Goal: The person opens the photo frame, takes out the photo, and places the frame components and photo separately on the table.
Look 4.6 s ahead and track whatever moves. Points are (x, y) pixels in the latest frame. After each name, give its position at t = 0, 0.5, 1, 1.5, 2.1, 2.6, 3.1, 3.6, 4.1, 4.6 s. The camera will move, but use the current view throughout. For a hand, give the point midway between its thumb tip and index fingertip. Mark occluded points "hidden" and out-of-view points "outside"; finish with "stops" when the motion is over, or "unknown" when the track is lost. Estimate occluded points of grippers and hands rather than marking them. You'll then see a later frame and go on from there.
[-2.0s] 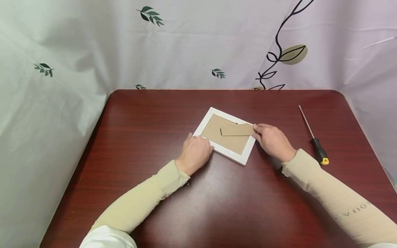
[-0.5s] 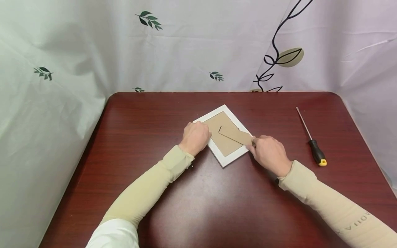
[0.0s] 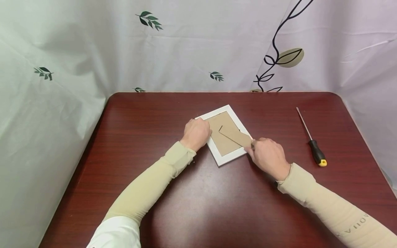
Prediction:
left hand: (204, 131) (205, 129) (206, 128) (207, 126) (205, 129) (206, 136) (209, 162) (209, 164) (209, 160) (213, 156)
right hand: (250, 150) (249, 153) (247, 157) (244, 158) (243, 158) (251, 126) (235, 111) (231, 110) stops

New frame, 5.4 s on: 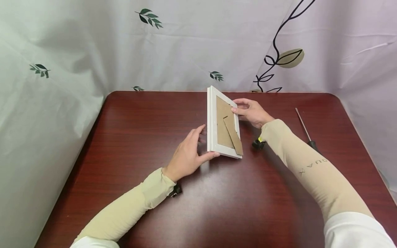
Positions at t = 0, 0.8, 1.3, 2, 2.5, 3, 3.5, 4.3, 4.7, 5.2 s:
white picture frame: (225, 124) (223, 122) (217, 120) (216, 117) (222, 114) (223, 116) (225, 116) (227, 117) (228, 120) (229, 125)
brown backing board with stand: (226, 125) (226, 124) (221, 122) (219, 119) (225, 118) (226, 121) (227, 124) hidden hidden hidden
left hand: (209, 141) (215, 143) (222, 150) (213, 146) (217, 135) (220, 138) (221, 140) (217, 139) stops
right hand: (230, 106) (234, 106) (234, 106) (233, 107) (236, 106) (234, 107) (233, 107) (239, 98) (243, 91) (241, 95)

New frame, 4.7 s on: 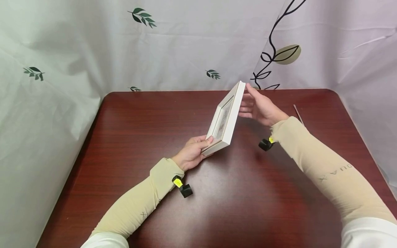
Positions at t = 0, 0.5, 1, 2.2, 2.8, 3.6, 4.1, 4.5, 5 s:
white picture frame: (225, 118) (226, 124) (226, 125) (227, 131) stops
photo of a potted plant: (223, 121) (225, 124) (225, 125) (226, 131) stops
clear plastic sheet: hidden (225, 124) (225, 125) (226, 131) stops
left hand: (213, 139) (213, 139) (209, 137) (207, 130) (211, 130) (211, 129) (212, 131) (210, 132) (209, 133)
right hand: (239, 89) (237, 93) (236, 100) (239, 109) (240, 109) (236, 125) (236, 126) stops

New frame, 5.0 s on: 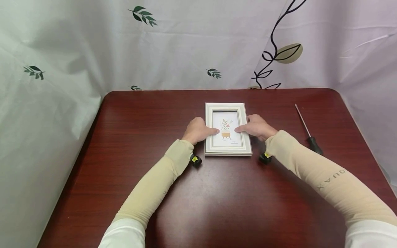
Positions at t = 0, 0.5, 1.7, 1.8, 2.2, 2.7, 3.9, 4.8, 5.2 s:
white picture frame: (227, 129) (226, 128) (227, 129) (227, 129) (227, 128) (223, 126) (182, 125) (159, 125) (157, 126)
left hand: (210, 132) (210, 132) (209, 132) (209, 132) (208, 132) (204, 129) (161, 125) (139, 123) (136, 124)
right hand: (237, 128) (237, 127) (237, 128) (237, 128) (236, 127) (237, 120) (195, 121) (170, 123) (167, 123)

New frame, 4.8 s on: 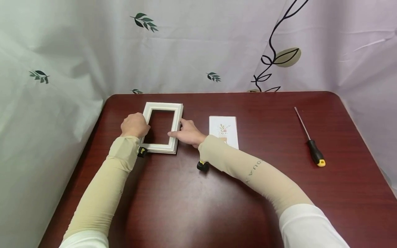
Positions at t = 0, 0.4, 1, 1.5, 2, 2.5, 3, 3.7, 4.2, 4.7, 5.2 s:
left hand: (140, 125) (137, 127) (139, 127) (139, 124) (152, 109) (184, 110) (213, 132) (221, 140) stops
right hand: (170, 125) (168, 125) (170, 126) (173, 123) (188, 117) (207, 122) (218, 134) (221, 140) (221, 141) (225, 140) (227, 139)

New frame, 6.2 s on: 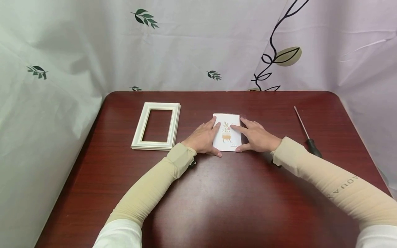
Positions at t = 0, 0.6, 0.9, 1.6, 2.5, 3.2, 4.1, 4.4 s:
clear plastic sheet: (231, 132) (238, 132) (243, 132) (251, 132) (263, 132) (272, 132) (279, 131) (279, 131)
right hand: (233, 138) (240, 138) (242, 138) (252, 138) (262, 139) (272, 140) (279, 139) (275, 135)

